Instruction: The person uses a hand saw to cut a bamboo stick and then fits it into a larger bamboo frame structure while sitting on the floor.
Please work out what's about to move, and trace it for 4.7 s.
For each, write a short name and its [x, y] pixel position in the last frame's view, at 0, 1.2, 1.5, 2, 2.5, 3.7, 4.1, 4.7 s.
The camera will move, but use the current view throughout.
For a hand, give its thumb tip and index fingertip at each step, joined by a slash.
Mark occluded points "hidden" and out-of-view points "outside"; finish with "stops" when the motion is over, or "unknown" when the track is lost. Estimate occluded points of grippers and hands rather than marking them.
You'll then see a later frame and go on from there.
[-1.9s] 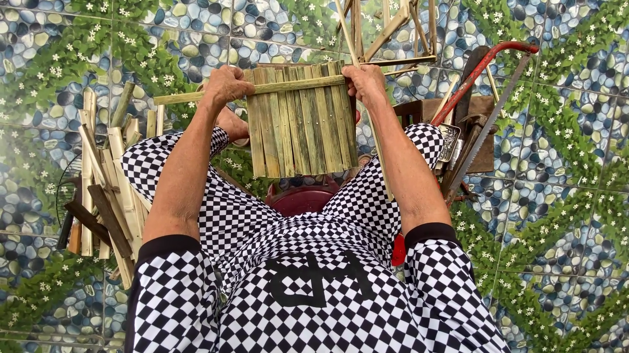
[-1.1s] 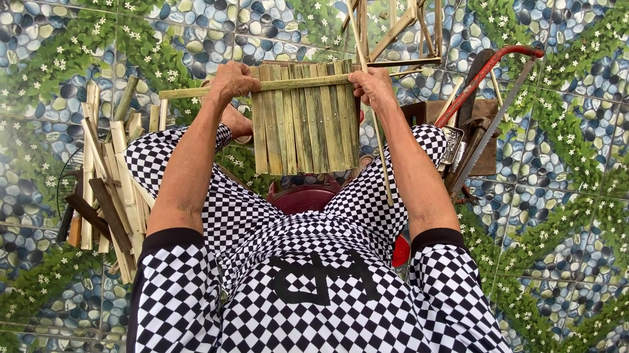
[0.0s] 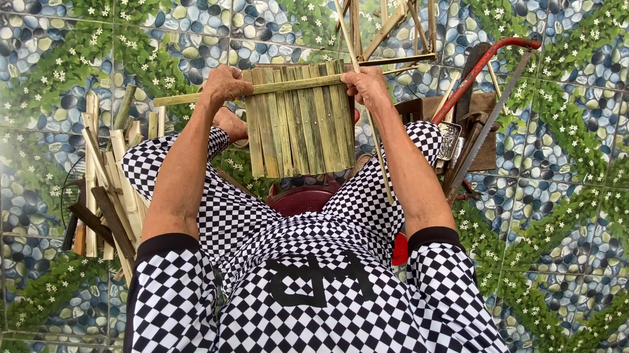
greenish bamboo strip: [249, 90] [249, 89] [249, 89] [249, 89] [249, 90] [251, 91] [250, 91] [232, 65]
long pale bamboo strip: [364, 96] [363, 96] [363, 96] [364, 97] [363, 96] [364, 97] [364, 98] [363, 46]
left hand: [245, 91]/[239, 90] [246, 92]/[239, 90] [246, 91]/[239, 90] [246, 91]/[237, 90] [247, 92]/[238, 90] [249, 93]/[244, 93] [249, 93]/[244, 93] [211, 75]/[211, 70]
right hand: [342, 78]/[345, 79] [342, 78]/[345, 79] [342, 78]/[345, 78] [342, 77]/[345, 79] [342, 77]/[345, 79] [345, 78]/[348, 80] [345, 79]/[348, 79] [370, 80]/[378, 82]

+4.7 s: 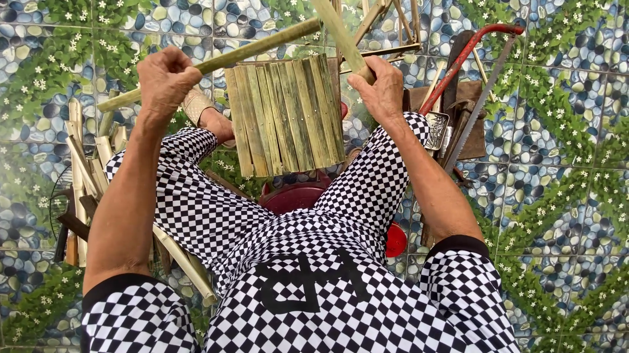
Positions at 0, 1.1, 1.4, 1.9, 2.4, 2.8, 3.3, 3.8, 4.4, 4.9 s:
greenish bamboo strip: [211, 65] [216, 85] [208, 83] [229, 95] [238, 108] [236, 113] [230, 103] [215, 118] [230, 109] [235, 109]
long pale bamboo strip: [343, 39] [283, 98] [358, 67] [504, 118] [441, 120] [435, 48] [416, 35] [392, 32] [387, 34] [384, 51]
left hand: [190, 76]/[189, 71] [189, 99]/[189, 96] [175, 104]/[176, 102] [202, 110]/[202, 109] [216, 120]/[218, 118] [215, 126]/[216, 126] [206, 122]/[203, 120] [195, 132]/[196, 131] [210, 123]/[210, 121] [212, 123]/[213, 121]
right hand: [352, 74]/[360, 74] [284, 94]/[273, 90] [344, 61]/[347, 51] [497, 109]/[500, 107] [434, 120]/[439, 122] [424, 64]/[442, 53] [416, 76]/[421, 77] [391, 85]/[407, 69] [384, 90]/[392, 80] [446, 127]/[446, 122]

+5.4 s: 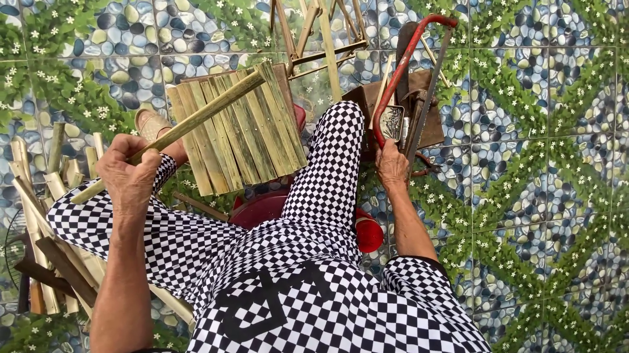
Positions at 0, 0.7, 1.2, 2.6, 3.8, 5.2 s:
greenish bamboo strip: [171, 136] [164, 129] [113, 132] [129, 158] [138, 141] [139, 146]
red hacksaw: [412, 86] [507, 90] [396, 69] [322, 3] [329, 39] [329, 39]
claw hammer: [417, 123] [417, 123] [417, 123] [417, 123] [417, 124] [413, 92]
left hand: [149, 153]/[150, 150] [142, 146]/[142, 145] [89, 159]/[87, 155] [114, 175]/[115, 174] [117, 164]/[115, 162] [119, 163]/[116, 162]
right hand: [380, 147]/[388, 149] [474, 129]/[479, 122] [415, 129]/[410, 135] [336, 79]/[331, 66] [400, 154]/[417, 148] [400, 126]/[411, 128]

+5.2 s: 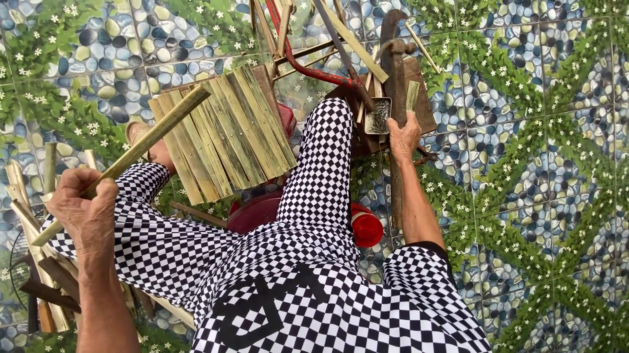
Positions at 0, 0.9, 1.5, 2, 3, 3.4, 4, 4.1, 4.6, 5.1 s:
greenish bamboo strip: [124, 164] [98, 182] [108, 173] [100, 166] [107, 155] [127, 139] [137, 140] [140, 139] [143, 143] [153, 131]
claw hammer: [398, 83] [330, 37] [331, 36] [338, 45] stops
long-handled billhook knife: [392, 113] [392, 113] [392, 113] [397, 119] [446, 175] [427, 223] [419, 230] [421, 223] [409, 233] [400, 231]
dark red-handled pincers: [425, 156] [425, 156] [425, 156] [425, 156] [425, 156] [425, 156] [425, 156] [425, 156] [411, 156] [414, 157]
left hand: [105, 183]/[102, 182] [84, 199]/[85, 199] [93, 192]/[91, 191] [81, 187]/[78, 187] [88, 177]/[84, 176] [108, 157]/[105, 155] [120, 153]/[118, 152] [120, 152]/[119, 151] [125, 157]/[123, 157] [133, 144]/[133, 142]
right hand: [390, 118]/[401, 119] [330, 70]/[343, 65] [344, 67]/[353, 58] [391, 154]/[400, 157] [426, 207]/[434, 213] [418, 261]/[427, 264] [406, 265]/[414, 262] [406, 252]/[412, 249] [397, 261]/[397, 264] [392, 262]/[393, 258]

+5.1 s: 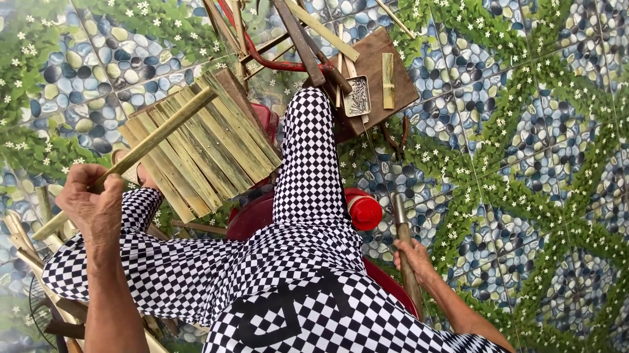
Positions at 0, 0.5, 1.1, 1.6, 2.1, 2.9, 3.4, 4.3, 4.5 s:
greenish bamboo strip: [126, 163] [123, 173] [130, 172] [118, 180] [119, 184] [127, 184] [130, 184] [127, 197] [127, 197]
long-handled billhook knife: [399, 211] [399, 207] [387, 202] [372, 174] [370, 172] stops
dark red-handled pincers: [395, 137] [373, 145] hidden hidden hidden hidden hidden hidden hidden
left hand: [109, 180]/[107, 179] [109, 189]/[107, 188] [116, 184]/[115, 184] [105, 192]/[105, 193] [105, 197]/[104, 198] [113, 196]/[111, 198] [118, 194]/[117, 197] [116, 205]/[116, 208] [117, 205]/[116, 207]
right hand: [397, 243]/[397, 238] [398, 247]/[402, 239] [386, 241]/[393, 234] [367, 207]/[376, 203] [362, 203]/[374, 201] [360, 204]/[373, 199] [363, 191]/[379, 190] [372, 104]/[373, 108] [377, 92]/[370, 106]

